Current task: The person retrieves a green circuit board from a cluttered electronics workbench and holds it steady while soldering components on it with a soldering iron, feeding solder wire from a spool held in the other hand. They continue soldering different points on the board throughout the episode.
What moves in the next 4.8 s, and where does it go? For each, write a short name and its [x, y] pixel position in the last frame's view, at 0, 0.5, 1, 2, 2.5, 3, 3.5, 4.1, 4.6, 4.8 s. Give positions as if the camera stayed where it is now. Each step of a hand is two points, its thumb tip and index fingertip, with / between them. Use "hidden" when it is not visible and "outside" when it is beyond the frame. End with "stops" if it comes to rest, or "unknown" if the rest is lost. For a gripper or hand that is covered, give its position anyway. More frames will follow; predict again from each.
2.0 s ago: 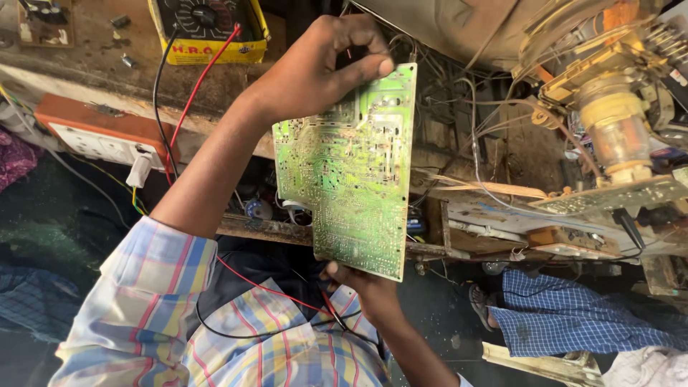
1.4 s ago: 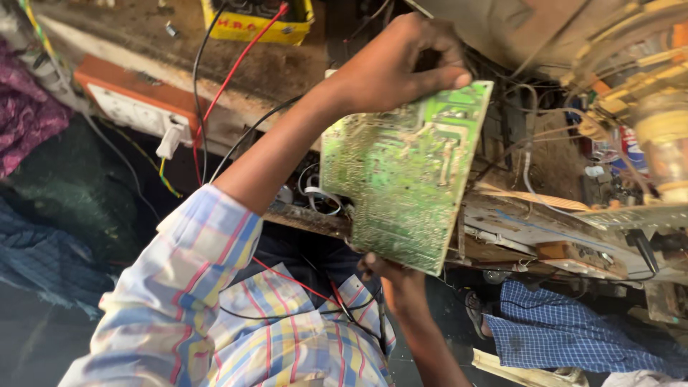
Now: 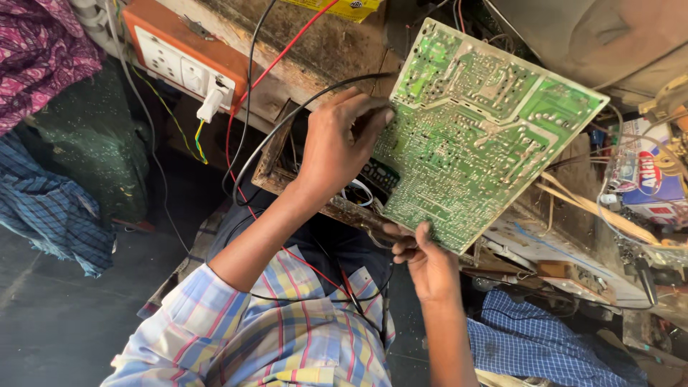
large green circuit board: [478, 134] [488, 132] [465, 159] [435, 184] stops
small blue and white solder spool: hidden hidden hidden [299, 185] [270, 173] [271, 162] [284, 170] [282, 167] [362, 285] [379, 289]
left hand: [388, 114]/[386, 104] [409, 102]/[407, 93] [380, 137]/[376, 123] [290, 168]/[299, 154] [278, 161]/[282, 152] [313, 179]/[310, 157] [319, 184]/[311, 165] [326, 178]/[332, 160] [443, 321]/[441, 305] [460, 324]/[466, 310]
right hand: [426, 225]/[412, 219] [418, 227]/[409, 225] [429, 252]/[429, 236] [409, 292]/[407, 273] [451, 295]/[446, 281] [554, 214]/[566, 207] [527, 218]/[549, 209] [555, 232]/[569, 233] [428, 354]/[435, 318] [458, 333]/[463, 309]

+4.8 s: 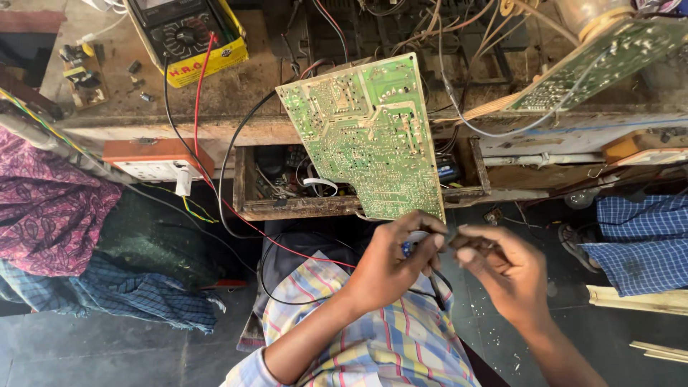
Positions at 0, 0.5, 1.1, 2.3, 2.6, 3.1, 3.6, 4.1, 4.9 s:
small blue and white solder spool: [415, 246] [444, 232] [482, 214] [548, 168] [541, 160] [530, 89] hidden hidden hidden
black-handled soldering iron: hidden hidden hidden outside outside outside outside outside [644, 113]
left hand: [440, 243]/[442, 227] [453, 260]/[474, 191] [499, 223]/[500, 223] [568, 171]/[565, 174] [568, 166]/[559, 165] [537, 93]/[539, 69] [523, 82]/[527, 69] [518, 86]/[526, 70] [511, 81]/[523, 65]
right hand: [463, 253]/[463, 228] [466, 252]/[472, 238] [511, 228]/[521, 209] [600, 177]/[597, 172] [590, 170]/[588, 164] outside outside outside [646, 123]/[651, 121]

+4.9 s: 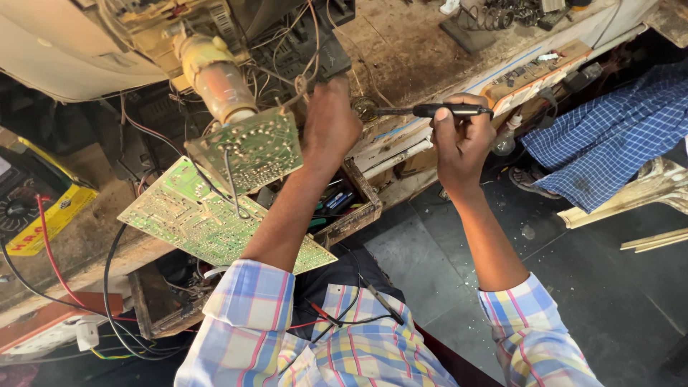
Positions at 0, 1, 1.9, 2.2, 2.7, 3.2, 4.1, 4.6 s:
small blue and white solder spool: hidden hidden hidden [271, 277] [181, 301] [175, 296] [172, 296] [172, 306]
black-handled soldering iron: [425, 111] [418, 106] [469, 113] [491, 192] [237, 360] [207, 352] [203, 347] [197, 353]
left hand: [342, 110]/[343, 93] [346, 109]/[346, 84] [385, 168]/[393, 149] [280, 282]/[267, 274] [185, 299]/[176, 299] [178, 294]/[169, 293] [177, 297]/[168, 295] [177, 309]/[166, 304]
right hand: [444, 110]/[449, 105] [437, 103]/[442, 100] [493, 126]/[484, 126] [524, 209]/[507, 211] [295, 362]/[283, 350] [261, 344]/[246, 336] [256, 341]/[241, 332] [251, 347]/[236, 340]

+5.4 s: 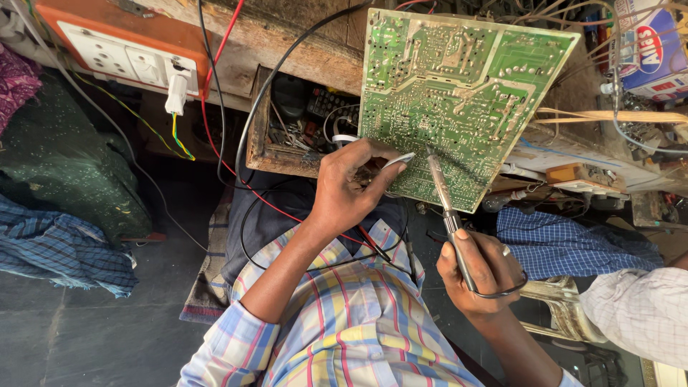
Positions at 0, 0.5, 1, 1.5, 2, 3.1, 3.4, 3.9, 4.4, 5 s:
small blue and white solder spool: [399, 160] [396, 158] [394, 158] [390, 155] [388, 154] [382, 135] stops
black-handled soldering iron: [451, 220] [450, 220] [456, 212] [461, 209] [462, 210] [454, 205] stops
left hand: [400, 167]/[396, 154] [395, 163]/[390, 154] [394, 164]/[389, 155] [390, 162]/[385, 153] [388, 160]/[382, 154] [385, 139]/[377, 135] stops
right hand: [446, 242]/[463, 230] [446, 240]/[461, 229] [457, 236]/[461, 222] [464, 234]/[469, 218] [462, 234]/[470, 219] [456, 229]/[458, 216] [456, 227]/[460, 214] [459, 226]/[471, 212] stops

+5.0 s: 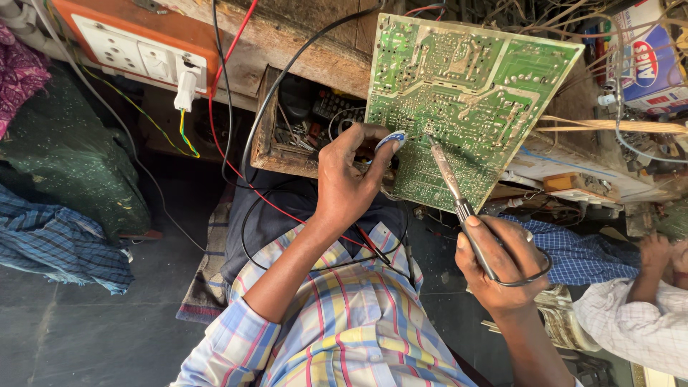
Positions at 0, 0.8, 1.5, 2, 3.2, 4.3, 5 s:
small blue and white solder spool: [392, 139] [392, 139] [392, 139] [390, 139] [390, 140] [364, 170] [90, 327]
black-handled soldering iron: [463, 207] [468, 207] [457, 211] [456, 210] [461, 210] [470, 211] [439, 222]
left hand: [395, 142]/[387, 138] [394, 145]/[385, 139] [394, 144]/[386, 139] [392, 143]/[384, 139] [393, 145]/[385, 138] [364, 174]/[355, 159] [80, 312]/[83, 331]
right hand: [463, 231]/[474, 218] [466, 229]/[480, 216] [456, 231]/[461, 220] [455, 231]/[463, 218] [458, 230]/[468, 218] [445, 215]/[452, 205] [428, 219]/[428, 210]

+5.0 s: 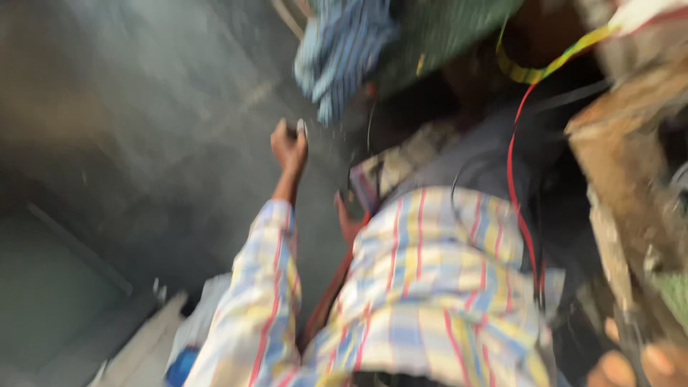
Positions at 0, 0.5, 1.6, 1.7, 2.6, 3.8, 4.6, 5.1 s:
small blue and white solder spool: [301, 129] [369, 145] outside outside outside outside outside outside
black-handled soldering iron: [632, 335] outside outside outside outside outside outside outside
left hand: [305, 114]/[296, 127] [363, 154]/[368, 141] outside outside outside outside outside outside
right hand: [623, 321]/[630, 315] outside outside outside outside outside outside outside

